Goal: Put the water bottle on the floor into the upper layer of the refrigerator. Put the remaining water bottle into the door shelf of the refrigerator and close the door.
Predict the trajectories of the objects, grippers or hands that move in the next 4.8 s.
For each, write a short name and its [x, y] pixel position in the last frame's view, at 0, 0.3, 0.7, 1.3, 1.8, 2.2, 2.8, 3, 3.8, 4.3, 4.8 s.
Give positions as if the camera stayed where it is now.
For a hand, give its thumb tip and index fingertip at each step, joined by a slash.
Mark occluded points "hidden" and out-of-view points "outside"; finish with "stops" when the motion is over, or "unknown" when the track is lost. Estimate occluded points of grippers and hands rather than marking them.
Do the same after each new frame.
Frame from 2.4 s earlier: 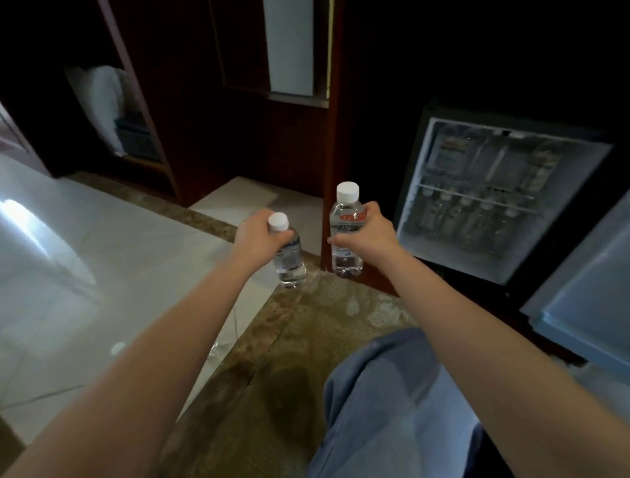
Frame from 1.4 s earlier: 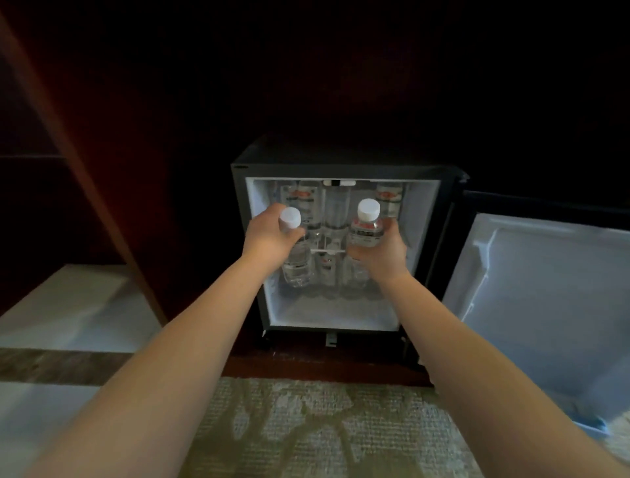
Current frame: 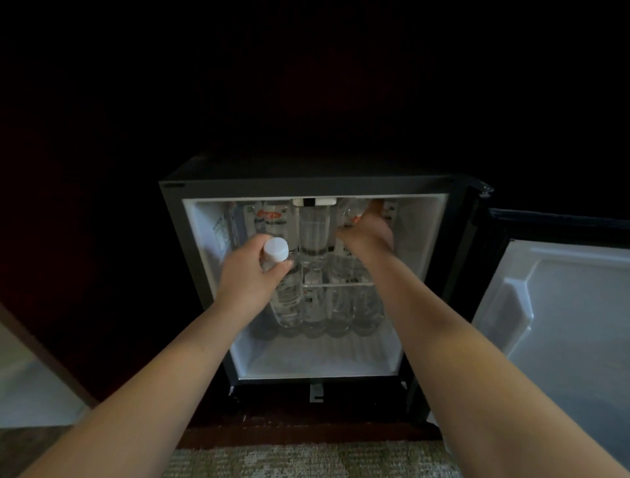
clear water bottle with white cap: [283, 286] [288, 286] [287, 288] [290, 292] [300, 337] [407, 405] [571, 436] [536, 418] [492, 410] [511, 422] [511, 422]
left hand: [291, 259]/[280, 242] [295, 259]/[283, 243] [295, 261]/[283, 245] [297, 266]/[284, 248] [315, 301]/[299, 277] [448, 362]/[419, 324] [574, 402]/[479, 348] [553, 396]/[476, 348] [528, 389]/[496, 356] [474, 458]/[432, 436] outside
right hand: [333, 223]/[363, 205] [338, 247]/[365, 228] [343, 255]/[361, 241] [334, 251]/[355, 247] [329, 368]/[332, 311] [384, 464]/[399, 375] [542, 456]/[567, 417] [513, 436]/[536, 406] [476, 435]/[498, 405] outside outside

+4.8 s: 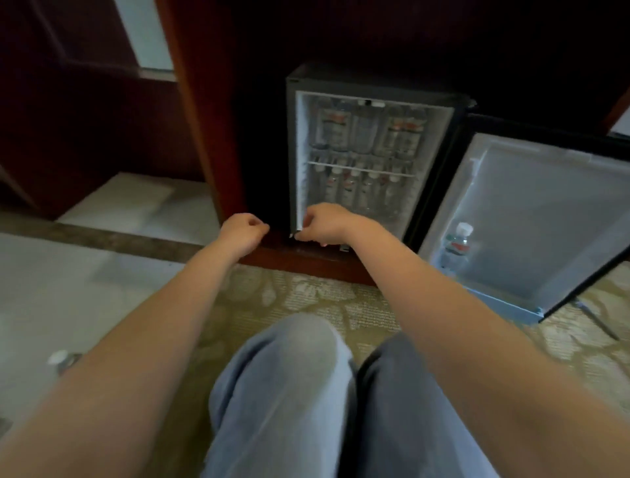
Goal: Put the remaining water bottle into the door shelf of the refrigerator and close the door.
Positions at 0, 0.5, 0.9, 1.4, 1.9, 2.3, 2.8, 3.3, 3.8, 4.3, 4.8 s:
clear water bottle with white cap: [67, 365] [67, 365] [67, 365] [80, 372] [91, 358] [115, 336] [65, 362] [67, 362] [141, 294] [291, 219] [455, 249]
clear water bottle with white cap: hidden outside outside outside outside outside outside outside [82, 339] [227, 231] [387, 224]
left hand: [268, 222]/[268, 230] [62, 325]/[62, 334] [54, 359]/[33, 362] [69, 360]/[57, 356] [84, 339]/[75, 329] [100, 313]/[89, 302] outside outside [73, 321]/[59, 323] [230, 213]/[219, 204] [396, 204]/[382, 193]
right hand: [293, 234]/[304, 232] [108, 328]/[127, 315] [92, 326]/[107, 315] [121, 323]/[131, 318] [114, 344]/[123, 327] [104, 361]/[115, 329] [42, 383]/[62, 349] [45, 383]/[64, 348] [119, 310]/[140, 277] [274, 226]/[295, 203] [442, 249]/[467, 241]

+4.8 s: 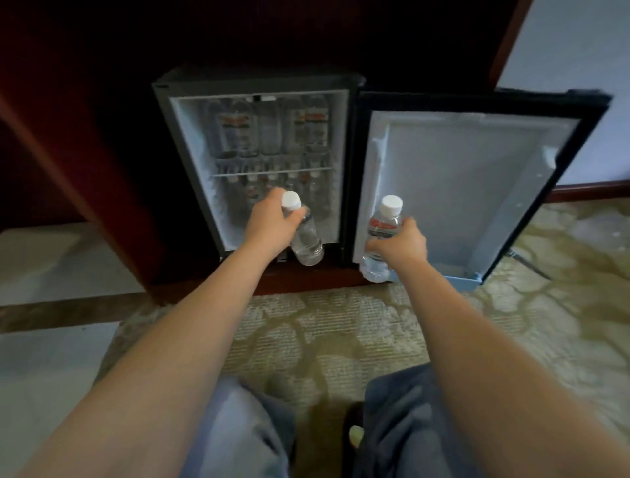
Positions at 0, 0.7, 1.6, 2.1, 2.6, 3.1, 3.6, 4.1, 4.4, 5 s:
clear water bottle with white cap: [381, 239] [416, 236] stops
clear water bottle with white cap: [302, 231] [347, 235] [353, 223] [422, 227] [456, 232] [436, 243] stops
left hand: [305, 206]/[291, 196] [351, 219]/[339, 212] [361, 199]/[346, 192] [425, 205]/[408, 187] [397, 231]/[370, 208] [389, 234]/[369, 212] [386, 247]/[370, 241] [234, 254]/[228, 265] [69, 354]/[61, 366] outside
right hand: [368, 243]/[392, 228] [402, 240]/[423, 231] [362, 243]/[376, 211] [402, 242]/[421, 230] [436, 238]/[455, 233] [416, 252]/[438, 252] [419, 263]/[423, 270] [279, 271]/[292, 267] [108, 347]/[131, 340] outside

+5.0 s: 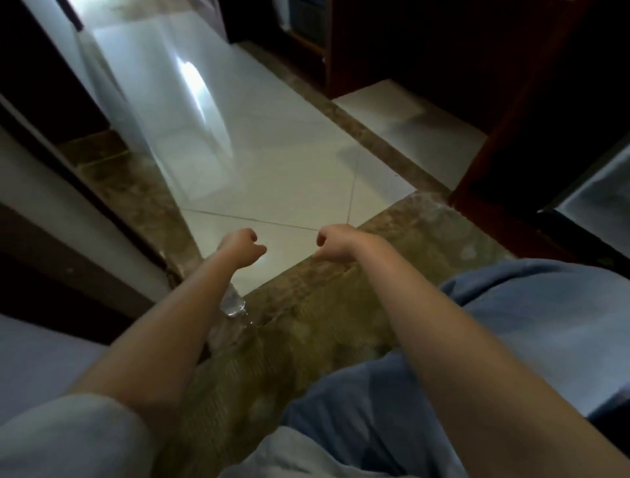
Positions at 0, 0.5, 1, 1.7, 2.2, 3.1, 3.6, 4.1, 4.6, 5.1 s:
clear water bottle with white cap: [230, 300] [237, 303] [243, 306] [451, 158] outside outside outside outside outside outside
left hand: [264, 245]/[253, 238] [229, 297]/[224, 287] [246, 285]/[248, 282] [477, 136]/[484, 119] outside outside outside outside outside outside
right hand: [311, 255]/[319, 246] [296, 279]/[304, 270] [323, 269]/[330, 257] [446, 174]/[459, 127] outside outside outside outside outside unknown

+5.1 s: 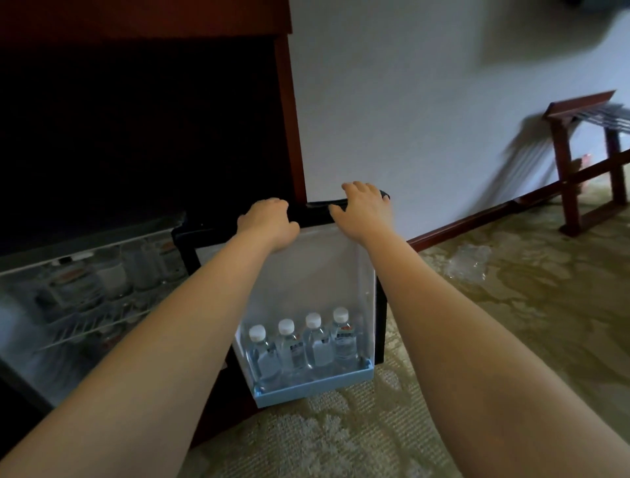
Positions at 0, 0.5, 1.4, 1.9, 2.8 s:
black mini fridge door with white lining: [300, 296] [298, 301] [212, 459] outside [92, 345]
left hand: [293, 220]/[284, 206] [290, 233]/[283, 212] [105, 396]/[119, 386] outside outside
right hand: [332, 202]/[346, 182] [317, 214]/[336, 203] [179, 328]/[219, 324] outside outside

